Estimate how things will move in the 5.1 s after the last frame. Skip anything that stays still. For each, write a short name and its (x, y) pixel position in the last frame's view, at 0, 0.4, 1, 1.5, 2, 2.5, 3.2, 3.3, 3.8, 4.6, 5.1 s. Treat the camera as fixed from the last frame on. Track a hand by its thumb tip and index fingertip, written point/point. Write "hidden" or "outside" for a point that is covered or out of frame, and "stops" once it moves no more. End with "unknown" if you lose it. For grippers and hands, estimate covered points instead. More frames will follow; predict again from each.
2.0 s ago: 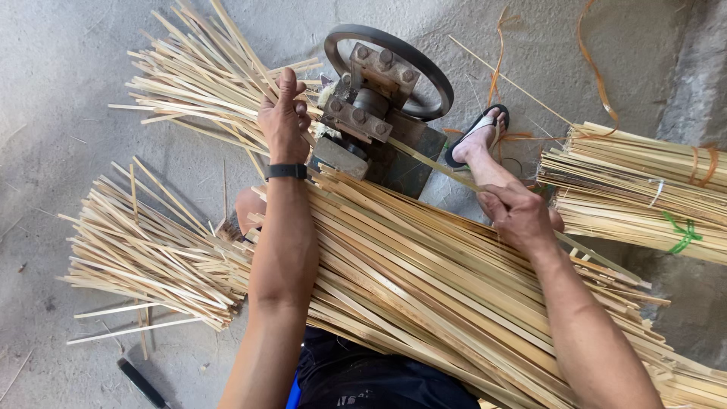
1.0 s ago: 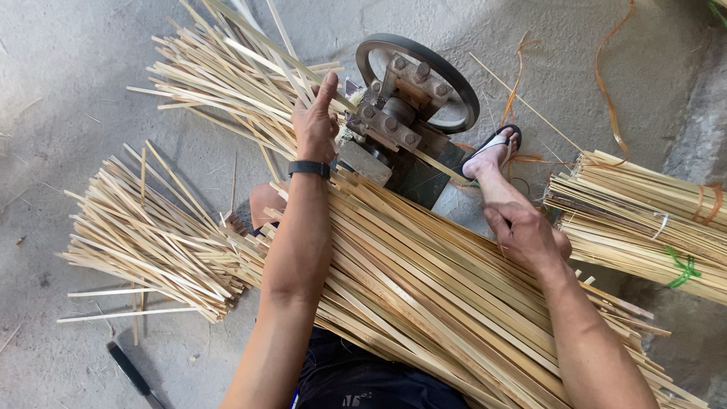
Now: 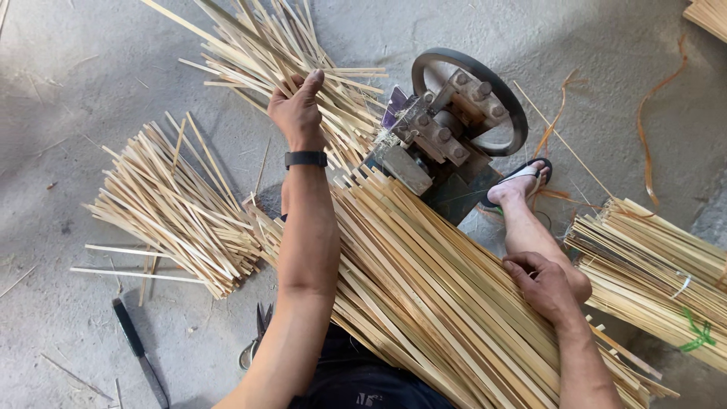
bunch of thin bamboo strips: (259, 55) (213, 88) (306, 46) (321, 60) (356, 59) (353, 51) (334, 52) (335, 53) (349, 57) (319, 48) (347, 49)
pale bamboo strip: hidden hidden hidden (569, 270) (483, 191) (334, 49) hidden hidden hidden hidden hidden
pale bamboo strip: hidden hidden hidden hidden hidden hidden (568, 288) (587, 279) (467, 178) hidden hidden
pale bamboo strip: hidden hidden hidden hidden hidden hidden hidden hidden hidden (586, 286) (466, 171)
left hand: (317, 73)/(307, 77) (262, 98)/(248, 99) (331, 55)/(339, 53) (347, 75)/(351, 75) (389, 71)/(386, 78) (371, 63)/(381, 70) (351, 62)/(365, 64) (357, 61)/(367, 68) (377, 62)/(375, 74) (335, 60)/(354, 65) (373, 57)/(371, 69)
right hand: (506, 266)/(505, 259) (502, 264)/(501, 261) (499, 274)/(500, 271) (564, 267)/(561, 266) (524, 236)/(529, 230) (510, 273)/(508, 265) (578, 294)/(572, 295) (594, 281)/(589, 283) (537, 255)/(550, 243) (567, 265)/(570, 259) (521, 255)/(530, 245)

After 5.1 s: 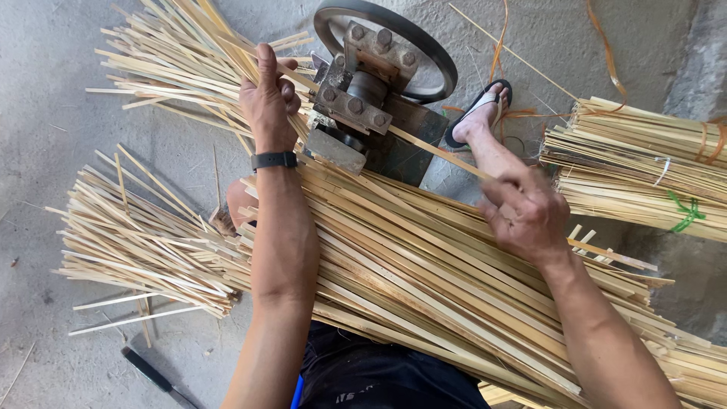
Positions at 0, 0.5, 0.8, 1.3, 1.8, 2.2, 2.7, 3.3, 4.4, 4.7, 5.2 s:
bunch of thin bamboo strips: (233, 48) (230, 47) (198, 49) (227, 53) (238, 47) (231, 48) (209, 55) (240, 45) (242, 46) (237, 41) (237, 42)
pale bamboo strip: (403, 135) (213, 44) hidden hidden hidden hidden hidden hidden hidden hidden hidden
pale bamboo strip: hidden (501, 217) (513, 197) (544, 197) (317, 85) (219, 43) hidden hidden hidden hidden hidden
pale bamboo strip: hidden hidden hidden hidden hidden hidden (554, 207) (317, 89) hidden hidden hidden
pale bamboo strip: hidden hidden hidden hidden hidden hidden hidden hidden (533, 195) (530, 196) (290, 75)
left hand: (262, 48)/(270, 60) (256, 48)/(269, 58) (227, 62)/(249, 60) (265, 55)/(265, 60) (274, 48)/(276, 48) (257, 48)/(271, 60) (234, 62)/(250, 61) (270, 51)/(280, 61) (273, 48)/(274, 53) (273, 47)/(271, 51) (272, 50)/(278, 58)
right hand: (481, 204)/(488, 191) (497, 226)/(498, 222) (524, 205)/(524, 193) (533, 199)/(535, 186) (477, 229)/(476, 219) (490, 234)/(487, 226) (557, 207)/(556, 208) (494, 218)/(499, 205) (506, 189)/(513, 181) (500, 186)/(502, 175) (466, 232)/(467, 221)

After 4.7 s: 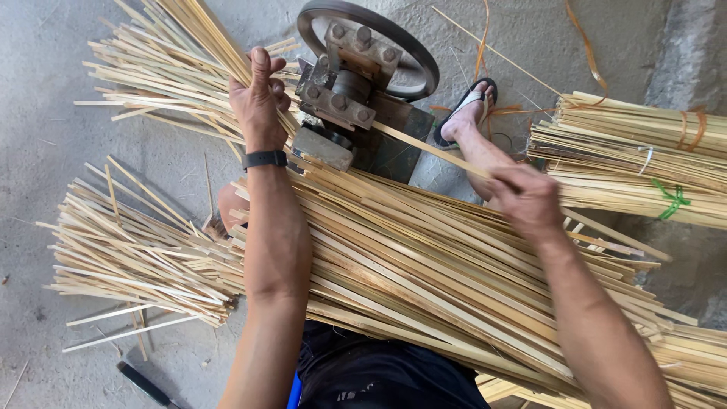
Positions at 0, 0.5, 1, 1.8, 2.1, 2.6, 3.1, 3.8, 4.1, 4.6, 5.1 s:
bunch of thin bamboo strips: (222, 48) (221, 49) (188, 54) (231, 55) (194, 61) (227, 53) (211, 58) (190, 54) (201, 59) (214, 50) (213, 50)
pale bamboo strip: (517, 190) (276, 80) hidden hidden hidden hidden hidden hidden hidden hidden hidden
pale bamboo strip: hidden hidden (531, 191) (218, 47) hidden hidden hidden hidden hidden hidden hidden
pale bamboo strip: hidden hidden hidden (514, 193) (522, 195) (303, 91) (223, 65) hidden hidden hidden hidden
pale bamboo strip: hidden hidden hidden hidden hidden hidden hidden (559, 240) (541, 199) (381, 133) (184, 50)
left hand: (257, 52)/(257, 57) (256, 56)/(264, 63) (226, 60)/(239, 71) (257, 57)/(264, 66) (228, 65)/(238, 74) (273, 68)/(272, 70) (246, 65)/(256, 67) (230, 61)/(242, 78) (246, 60)/(251, 62) (264, 62)/(263, 65) (249, 59)/(258, 69)
right hand: (487, 181)/(488, 170) (455, 227)/(457, 217) (477, 173)/(482, 164) (494, 189)/(494, 181) (470, 172)/(470, 165) (467, 218)/(466, 211) (471, 227)/(483, 206) (498, 230)/(505, 219) (526, 205)/(528, 192) (470, 190)/(480, 175) (510, 214)/(505, 211)

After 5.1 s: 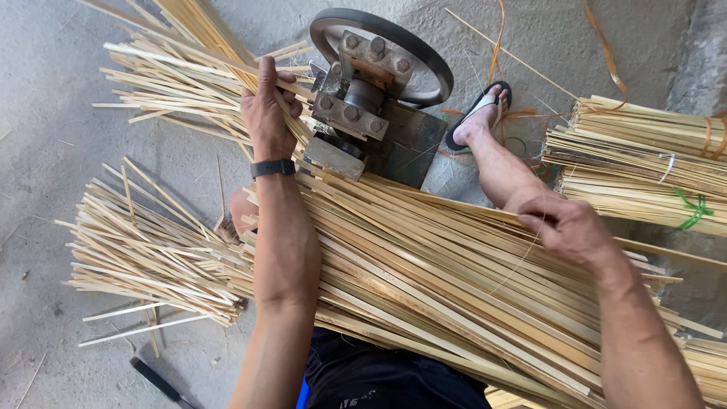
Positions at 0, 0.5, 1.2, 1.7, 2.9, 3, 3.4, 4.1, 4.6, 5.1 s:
bunch of thin bamboo strips: (227, 51) (199, 55) (233, 51) (235, 50) (192, 58) (196, 54) (228, 50) (199, 53) stops
pale bamboo strip: (579, 233) (570, 211) (340, 110) (207, 40) hidden hidden hidden hidden hidden hidden
orange bamboo strip: hidden hidden hidden hidden (551, 207) (529, 198) (291, 82) (199, 46) hidden hidden
left hand: (262, 60)/(271, 69) (243, 62)/(254, 77) (276, 61)/(272, 59) (272, 59)/(272, 58) (229, 66)/(243, 71) (234, 64)/(246, 74) (269, 57)/(269, 56) (240, 58)/(250, 68) stops
right hand: (522, 219)/(517, 215) (551, 207)/(552, 198) (472, 202)/(474, 184) (490, 214)/(490, 199) (499, 184)/(501, 177) (476, 178)/(477, 167) (487, 213)/(492, 200) (501, 213)/(503, 206) (517, 214)/(514, 207) (540, 208)/(541, 200)

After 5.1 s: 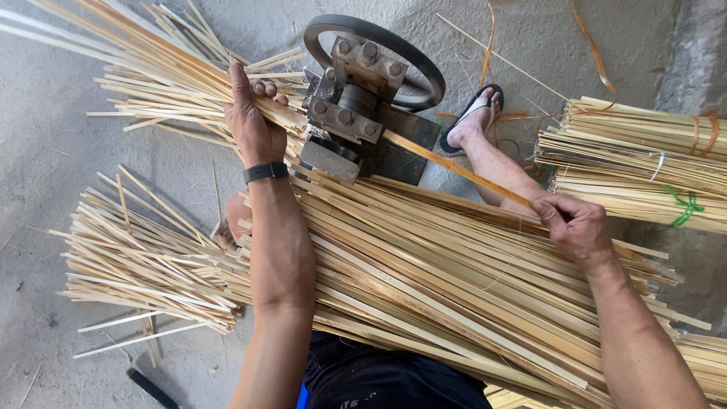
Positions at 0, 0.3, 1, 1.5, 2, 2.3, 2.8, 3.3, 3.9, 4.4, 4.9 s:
bunch of thin bamboo strips: (193, 66) (203, 57) (220, 54) (185, 61) (211, 56) (221, 58) (181, 60) (205, 61) (181, 60) (217, 61) (187, 66)
orange bamboo strip: (534, 207) (514, 197) (181, 42) hidden hidden hidden hidden hidden hidden hidden hidden
pale bamboo strip: hidden hidden (516, 215) (547, 216) (376, 137) (227, 67) hidden hidden hidden hidden hidden
tan bamboo strip: hidden hidden hidden hidden hidden (512, 205) (517, 196) (239, 73) hidden hidden hidden
tan bamboo strip: hidden hidden hidden hidden hidden hidden hidden (512, 211) (500, 188) (181, 52) hidden
pale bamboo strip: hidden hidden hidden hidden hidden hidden hidden hidden hidden (510, 214) (535, 194)
left hand: (232, 71)/(246, 79) (248, 69)/(251, 73) (262, 66)/(263, 62) (231, 72)/(240, 78) (258, 69)/(255, 64) (263, 67)/(260, 61) (226, 74)/(236, 82) (244, 68)/(250, 73) (226, 74)/(236, 82) (255, 68)/(258, 72) (225, 70)/(237, 79)
right hand: (533, 208)/(534, 201) (500, 192)/(501, 186) (504, 219)/(505, 206) (541, 213)/(542, 210) (480, 202)/(490, 183) (501, 210)/(502, 201) (485, 191)/(485, 176) (495, 214)/(498, 208) (488, 191)/(488, 177) (484, 215)/(482, 210) (525, 198)/(528, 190)

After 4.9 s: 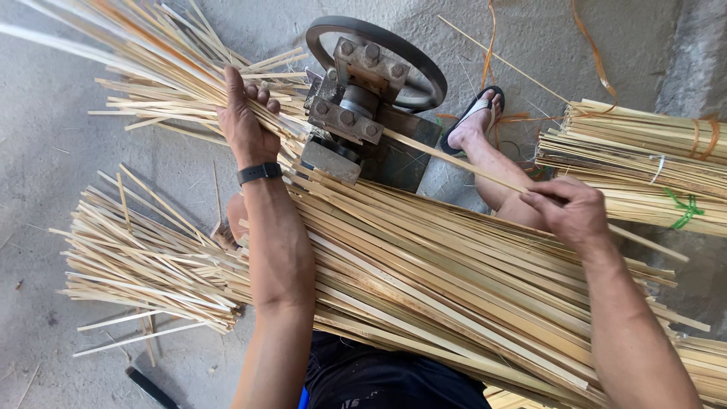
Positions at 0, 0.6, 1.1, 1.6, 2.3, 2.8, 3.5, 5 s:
bunch of thin bamboo strips: (187, 66) (221, 57) (181, 64) (211, 60) (222, 61) (189, 65) (208, 56) (214, 54)
pale bamboo strip: (534, 194) (254, 72) hidden hidden hidden hidden hidden hidden
brown bamboo strip: hidden hidden (532, 200) (526, 196) (202, 55) hidden hidden hidden
left hand: (226, 69)/(237, 79) (260, 66)/(258, 64) (222, 72)/(233, 81) (264, 72)/(251, 64) (266, 72)/(259, 64) (227, 71)/(238, 76) (266, 75)/(257, 69) (264, 72)/(261, 67)
right hand: (524, 198)/(527, 190) (484, 214)/(483, 209) (549, 208)/(550, 201) (529, 201)/(529, 194) (486, 237)/(487, 225) (493, 250)/(491, 233) (560, 213)/(560, 209) (477, 201)/(493, 174)

